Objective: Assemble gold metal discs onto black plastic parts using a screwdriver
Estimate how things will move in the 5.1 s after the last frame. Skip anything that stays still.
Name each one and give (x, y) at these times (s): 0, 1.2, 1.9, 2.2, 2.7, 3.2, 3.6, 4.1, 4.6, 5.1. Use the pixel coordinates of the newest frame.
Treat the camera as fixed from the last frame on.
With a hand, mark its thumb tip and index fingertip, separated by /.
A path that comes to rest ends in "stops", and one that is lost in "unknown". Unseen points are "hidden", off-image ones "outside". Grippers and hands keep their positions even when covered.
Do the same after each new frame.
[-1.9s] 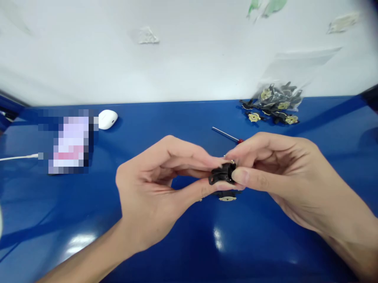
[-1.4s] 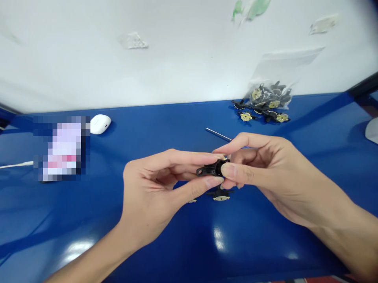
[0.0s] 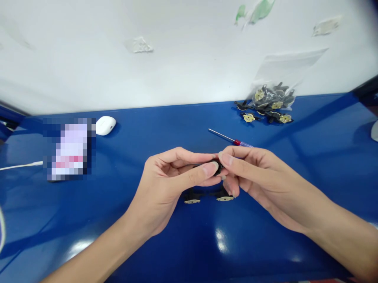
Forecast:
black plastic part: (216, 166) (219, 165) (204, 157) (202, 157) (204, 160) (211, 165) (210, 170) (208, 171) (204, 164) (203, 166)
small gold metal clip: hidden hidden hidden hidden hidden hidden (234, 141) (231, 143) (222, 155) (209, 169)
left hand: (221, 173)/(212, 163) (221, 166)/(217, 158) (205, 156)/(202, 150) (206, 156)/(203, 151) (209, 156)/(206, 153) (217, 162)/(216, 158) (208, 154)/(221, 166) (205, 153)/(218, 165) (200, 147)/(214, 157) (204, 157)/(216, 156)
right hand: (216, 158)/(225, 179) (222, 155)/(227, 175) (228, 152)/(232, 154) (227, 165)/(226, 165) (224, 161)/(226, 165) (229, 162)/(236, 167) (239, 145)/(239, 144) (236, 148)/(229, 140) (223, 159)/(228, 155) (218, 165)/(215, 170)

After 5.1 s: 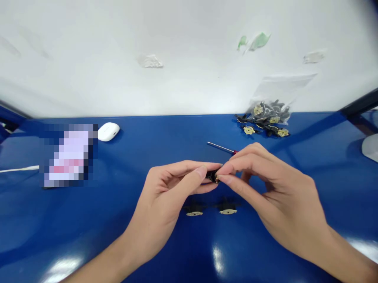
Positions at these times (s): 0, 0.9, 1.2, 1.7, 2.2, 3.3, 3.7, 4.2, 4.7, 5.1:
black plastic part: (212, 176) (218, 183) (217, 182) (215, 183) (212, 174) (209, 170) (211, 172) (214, 176) (211, 179) (212, 179)
gold metal disc: (228, 173) (228, 173) (228, 173) (228, 173) (228, 173) (239, 171) (240, 160) (234, 175) (220, 179) (219, 179)
small gold metal clip: (217, 179) (220, 183) (219, 183) (218, 183) (213, 174) (210, 170) (211, 172) (216, 176) hidden hidden
left hand: (213, 167)/(224, 166) (234, 199)/(231, 172) (238, 193)/(230, 173) (233, 192)/(227, 170) (224, 179)/(220, 165) (222, 178)/(217, 162) (224, 180)/(219, 164) (229, 187)/(223, 166) (234, 202)/(228, 169) (231, 188)/(226, 165)
right hand: (226, 175)/(223, 180) (220, 177)/(225, 183) (221, 176)/(223, 180) (219, 178)/(226, 180) (236, 157)/(236, 159) (235, 173)/(232, 167) (237, 162)/(237, 157) (228, 177)/(234, 171) (221, 173)/(224, 179) (222, 173)/(223, 181)

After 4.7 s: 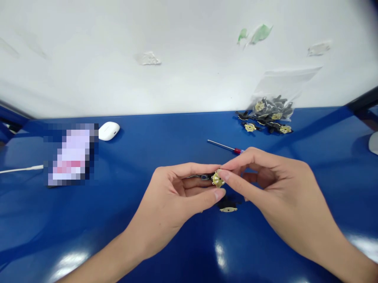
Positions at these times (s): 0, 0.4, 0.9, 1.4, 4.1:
black plastic part: (210, 178) (210, 178) (211, 175) (210, 173) (232, 167)
gold metal disc: (219, 178) (217, 178) (217, 178) (217, 174) (245, 169)
left hand: (233, 201)/(227, 168) (230, 187)/(224, 164) (227, 181)/(222, 165) (227, 183)/(225, 166) (178, 156)/(163, 121)
right hand: (220, 172)/(222, 178) (221, 172)/(222, 180) (220, 171)/(227, 182) (223, 171)/(235, 184) (239, 164)/(255, 151)

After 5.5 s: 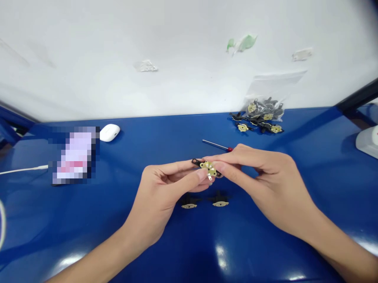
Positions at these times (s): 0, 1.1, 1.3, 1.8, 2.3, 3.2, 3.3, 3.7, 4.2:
black plastic part: (207, 167) (204, 175) (205, 176) (205, 173) (204, 174) (199, 170) stops
gold metal disc: (209, 169) (206, 178) (207, 179) (207, 177) (206, 178) (203, 172) (201, 172) stops
screwdriver with red and purple handle: (230, 149) (230, 149) (230, 149) (230, 149) (230, 149) (230, 149) (231, 150) (231, 140) (230, 150)
left hand: (211, 170)/(213, 159) (211, 186)/(213, 170) (211, 185)/(214, 172) (210, 187)/(213, 169) (214, 188)/(215, 171) (207, 176)/(204, 170) (206, 174)/(203, 168) stops
right hand: (215, 167)/(203, 162) (210, 174)/(202, 168) (210, 174)/(206, 169) (213, 174)/(203, 166) (213, 174)/(201, 165) (233, 149)/(234, 145) (232, 154)/(235, 152) (235, 142)/(236, 139) (231, 142)/(232, 150)

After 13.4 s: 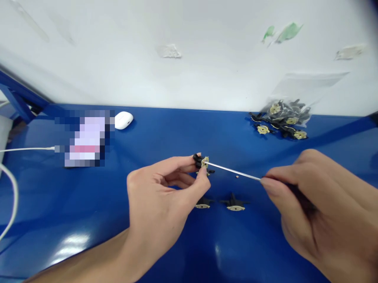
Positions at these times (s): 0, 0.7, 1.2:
black plastic part: (199, 162) (196, 157) (193, 154)
gold metal disc: (205, 164) (202, 159) (199, 155)
screwdriver with red and purple handle: (263, 181) (262, 174) (253, 170)
left hand: (209, 166)/(207, 164) (203, 164)/(204, 159) (199, 160)/(201, 153)
right hand: (254, 180)/(259, 184) (247, 177)/(253, 180) (250, 172)/(251, 176)

